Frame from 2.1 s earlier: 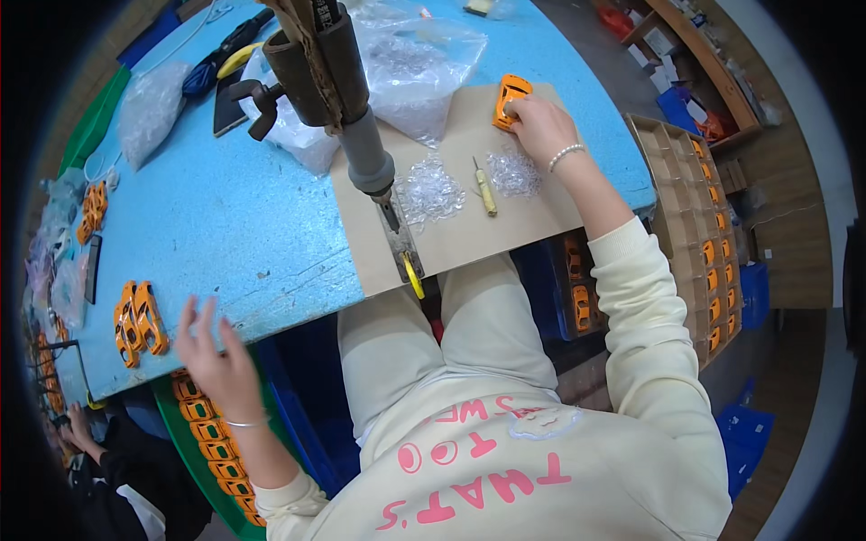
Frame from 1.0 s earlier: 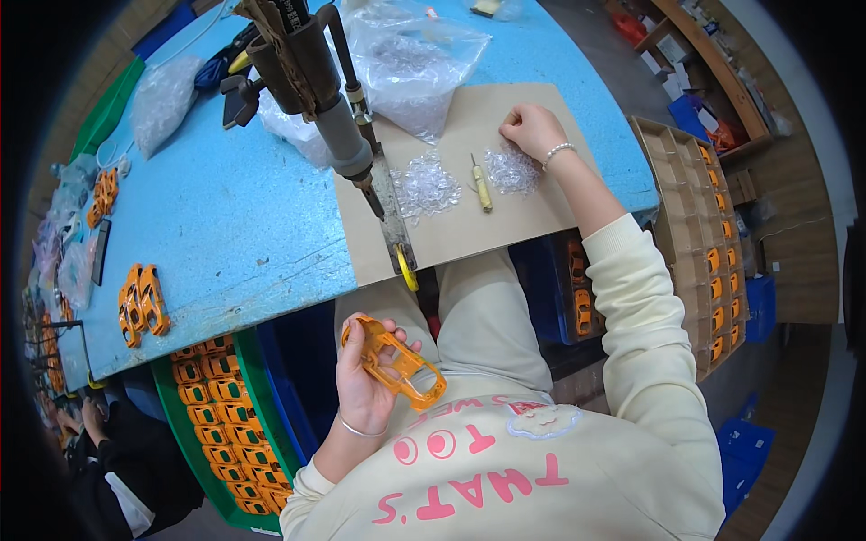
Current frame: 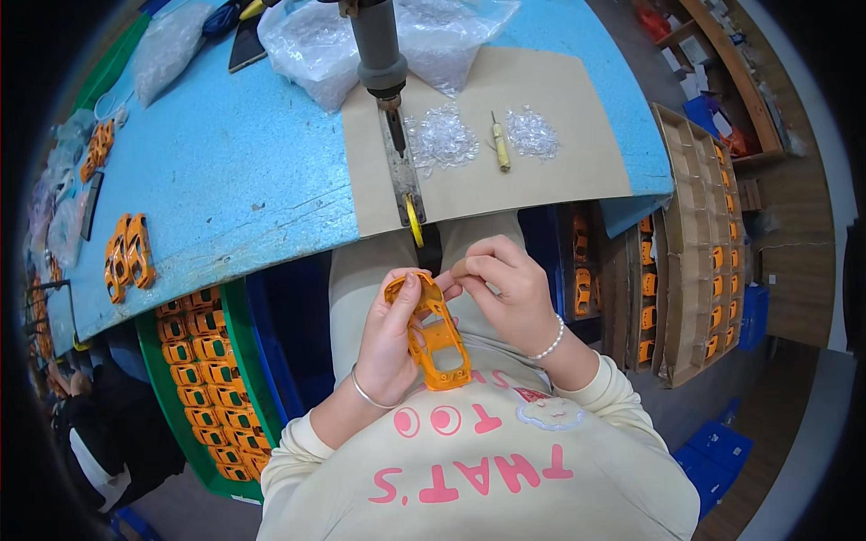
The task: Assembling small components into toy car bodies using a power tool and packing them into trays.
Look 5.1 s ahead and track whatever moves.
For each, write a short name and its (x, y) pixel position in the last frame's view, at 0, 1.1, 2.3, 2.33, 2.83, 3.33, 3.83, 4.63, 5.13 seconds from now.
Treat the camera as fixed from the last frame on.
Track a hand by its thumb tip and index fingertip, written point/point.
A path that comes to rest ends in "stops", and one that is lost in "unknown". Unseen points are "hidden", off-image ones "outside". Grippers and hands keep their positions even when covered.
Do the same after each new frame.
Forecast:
orange toy car body: (429, 330) (445, 369) (428, 235) (428, 235) (424, 242) (381, 297) (394, 299) (423, 298) (451, 317)
left hand: (407, 272)/(426, 275) (460, 362)/(448, 346) (332, 172)/(398, 160) (332, 172)/(398, 160) (335, 173)/(398, 163) (333, 262)/(383, 240) (342, 261)/(393, 242) (371, 255)/(426, 244) (464, 359)/(437, 311)
right hand: (466, 281)/(458, 271) (469, 361)/(459, 350) (510, 220)/(465, 299) (511, 219)/(467, 300) (495, 227)/(462, 306) (443, 242)/(441, 244) (444, 169)/(445, 164) (461, 235)/(451, 229) (481, 324)/(467, 311)

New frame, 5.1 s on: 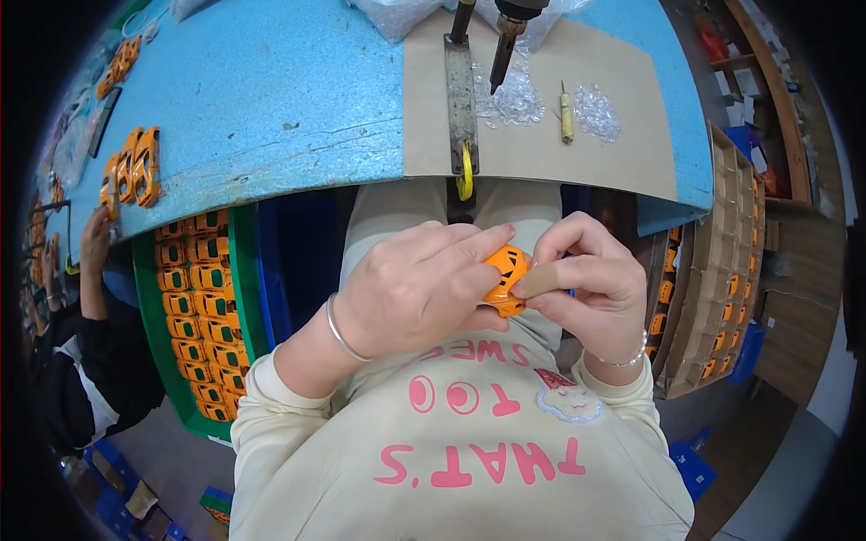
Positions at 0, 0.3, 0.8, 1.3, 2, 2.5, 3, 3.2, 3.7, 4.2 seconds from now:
orange toy car body: (501, 280) (478, 277) (443, 220) (525, 181) (467, 202) (176, 137) hidden hidden hidden hidden
orange toy car body: hidden hidden hidden hidden hidden hidden (739, 287) (739, 287) (725, 277) (703, 127)
orange toy car body: hidden hidden hidden hidden hidden hidden (734, 315) (734, 315) (724, 306) (707, 168)
left hand: (503, 329)/(489, 270) (486, 306)/(485, 280) (424, 171)/(442, 146) (461, 121)/(500, 90) (433, 194)/(453, 129) (190, 145)/(171, 126) (140, 158)/(130, 153) (270, 152)/(268, 131) (337, 229)/(342, 205) (384, 262)/(393, 239)
right hand: (530, 293)/(523, 277) (518, 297)/(514, 279) (495, 243)/(481, 253) (604, 202)/(530, 260) (531, 226)/(488, 262) (451, 275)/(436, 285) (538, 234)/(529, 232) (679, 248)/(676, 243) (717, 277)/(725, 285) (691, 140)/(697, 136)

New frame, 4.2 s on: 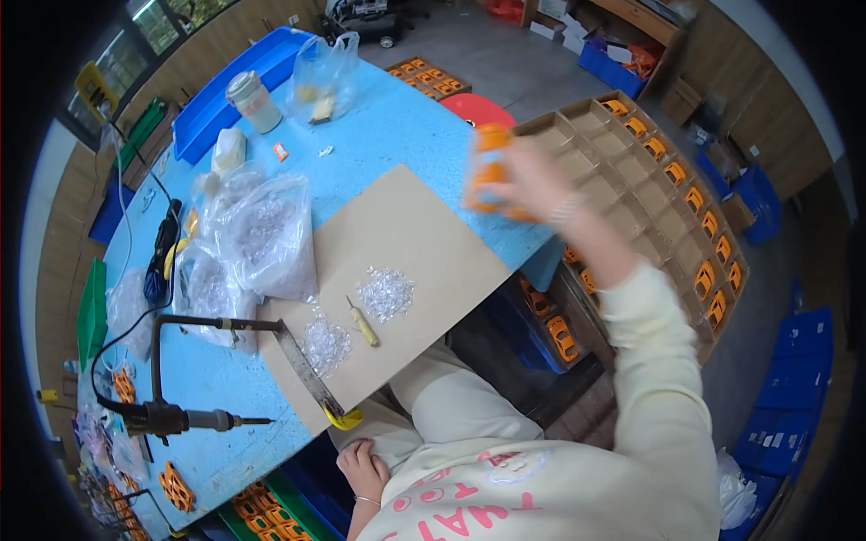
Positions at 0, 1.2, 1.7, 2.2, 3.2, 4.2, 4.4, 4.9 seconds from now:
cardboard divider tray: (636, 216) (636, 216) (636, 216) (649, 230) (641, 320) (632, 302) stops
orange toy car body: (487, 169) (329, 223) stops
orange toy car body: (520, 203) (364, 213) stops
orange toy car body: (704, 280) (664, 208) (395, 194) stops
orange toy car body: (716, 310) (686, 223) (437, 195) stops
orange toy car body: (616, 107) (616, 107) (616, 107) (616, 107) (598, 202) (595, 172) (425, 163) (318, 213)
orange toy car body: (635, 126) (635, 126) (635, 126) (635, 126) (626, 217) (623, 184) (458, 160) (347, 210)
orange toy car body: (655, 147) (655, 147) (655, 147) (655, 147) (663, 245) (644, 226) stops
orange toy car body: (675, 172) (675, 172) (675, 172) (675, 172) (687, 264) (669, 244) stops
orange toy car body: (694, 199) (694, 199) (694, 199) (694, 199) (702, 273) (696, 267) stops
orange toy car body: (709, 225) (709, 225) (709, 225) (709, 225) (722, 292) (713, 285) stops
orange toy car body: (723, 249) (723, 249) (723, 249) (723, 249) (735, 307) (728, 302) stops
orange toy car body: (735, 275) (735, 275) (735, 275) (735, 275) (747, 320) (740, 317) stops
right hand: (488, 194)/(495, 178) (663, 222)/(675, 202) (438, 183)/(444, 155) (635, 285)/(636, 264) (643, 435)/(642, 421) (593, 179)/(601, 165) (431, 174)/(436, 158) (332, 198)/(336, 184)

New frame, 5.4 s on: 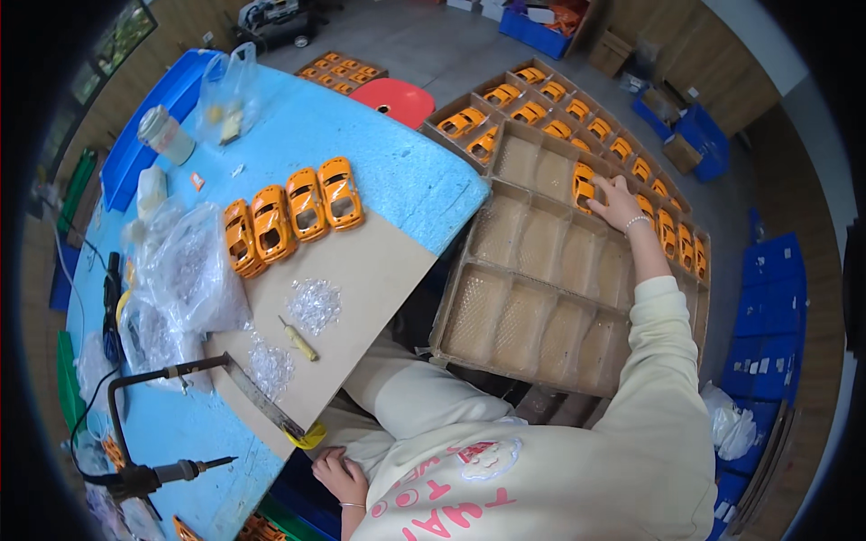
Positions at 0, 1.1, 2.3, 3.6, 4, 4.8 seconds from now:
orange toy car body: (585, 187) (370, 173) (370, 173) (370, 173) hidden hidden
orange toy car body: (614, 200) (415, 176) stops
orange toy car body: (645, 214) (644, 220) (305, 204) (300, 208) stops
orange toy car body: (667, 231) (668, 231) (340, 198) (334, 193) stops
orange toy car body: (685, 246) (685, 246) (685, 246) (571, 172) (370, 181) (370, 181)
orange toy car body: (700, 258) (700, 258) (700, 258) (612, 209) (407, 161) (392, 468)
left hand: (347, 461)/(341, 452) (339, 461)/(332, 451) (345, 464)/(338, 452) (346, 462)/(340, 452) (352, 464)/(344, 453) (360, 438)/(378, 437)
right hand: (592, 203)/(594, 183) (651, 221)/(655, 207) (318, 191)/(317, 162) (585, 178)/(584, 152) (393, 171)/(386, 143) (695, 348)/(712, 337)

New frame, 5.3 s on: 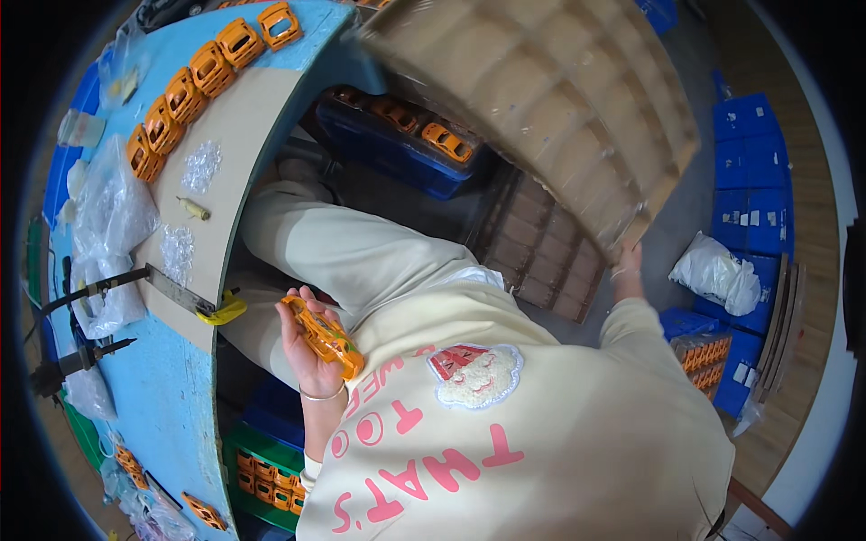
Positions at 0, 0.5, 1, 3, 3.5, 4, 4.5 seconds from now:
cardboard divider tray: (548, 108) (600, 195) (598, 216) hidden hidden hidden hidden
orange toy car body: (322, 335) (320, 339) (317, 339) (279, 354) (242, 377) (261, 397) (275, 392)
left hand: (276, 306)/(289, 293) (277, 312)/(290, 300) (275, 313)/(287, 300) (248, 336)/(258, 319) (246, 357)/(234, 348) (295, 369)/(260, 370) (300, 368)/(279, 364)
right hand: (623, 237)/(628, 229) (575, 265)/(574, 262) (577, 286)/(574, 279) (269, 303)/(257, 304) (250, 309)/(240, 308) (268, 379)/(261, 370) (273, 371)/(272, 363)

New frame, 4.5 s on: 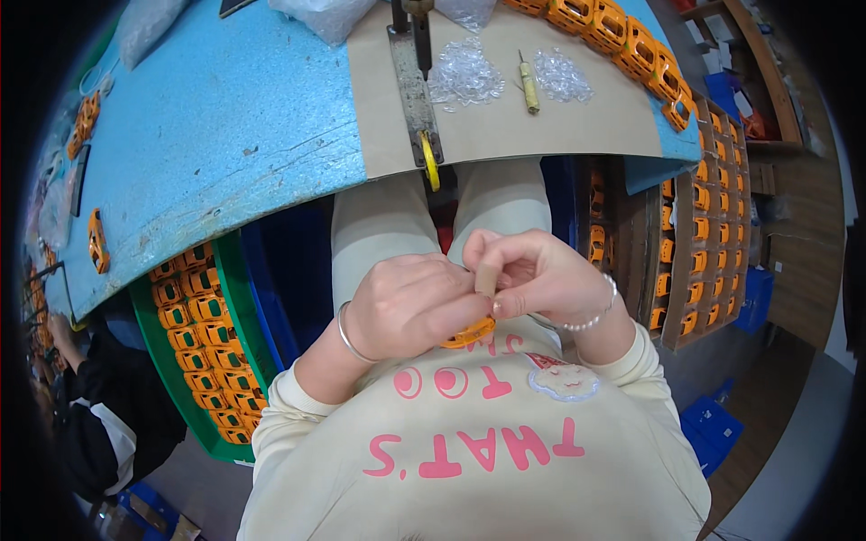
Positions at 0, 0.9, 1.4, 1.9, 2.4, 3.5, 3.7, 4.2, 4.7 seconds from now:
orange toy car body: (467, 331) (448, 176) (440, 191) (387, 234) (400, 234) (415, 248) (422, 241) (458, 270) (433, 241)
left hand: (473, 320)/(479, 306) (330, 100)/(417, 95) (335, 121)/(417, 113) (329, 193)/(385, 167) (334, 193)/(397, 169) (365, 190)/(430, 191) (392, 243)/(416, 208) (472, 316)/(445, 267) (434, 270)/(422, 239)
right hand: (490, 316)/(479, 299) (536, 175)/(484, 259) (533, 182)/(486, 269) (468, 129)/(469, 120) (456, 122)/(460, 115) (483, 201)/(472, 193) (490, 227)/(482, 210) (488, 285)/(477, 270) (478, 223)/(467, 220)

